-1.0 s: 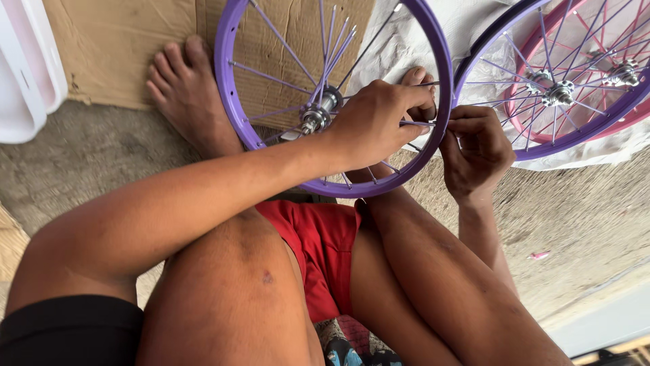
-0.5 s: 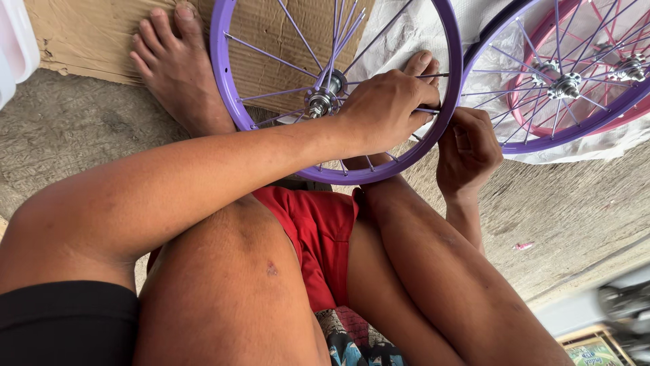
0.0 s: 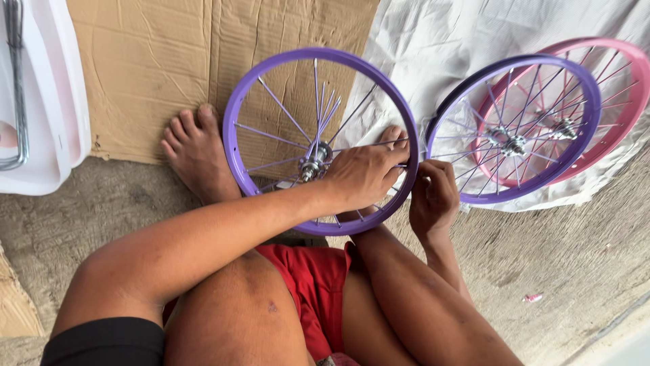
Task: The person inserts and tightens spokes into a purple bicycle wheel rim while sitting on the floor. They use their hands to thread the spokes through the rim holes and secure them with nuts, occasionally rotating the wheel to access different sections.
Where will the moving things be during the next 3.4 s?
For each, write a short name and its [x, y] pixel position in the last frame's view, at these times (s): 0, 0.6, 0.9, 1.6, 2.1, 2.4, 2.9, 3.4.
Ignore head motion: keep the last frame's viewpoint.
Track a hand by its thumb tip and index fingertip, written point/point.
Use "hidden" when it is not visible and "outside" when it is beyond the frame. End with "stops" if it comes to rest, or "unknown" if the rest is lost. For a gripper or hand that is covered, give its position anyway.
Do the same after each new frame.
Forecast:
left hand: [397, 170]/[409, 152] [402, 163]/[404, 148] [401, 164]/[403, 143] [398, 179]/[402, 152] [401, 165]/[404, 146] [401, 170]/[404, 152] [404, 169]/[404, 155] [404, 168]/[399, 161]

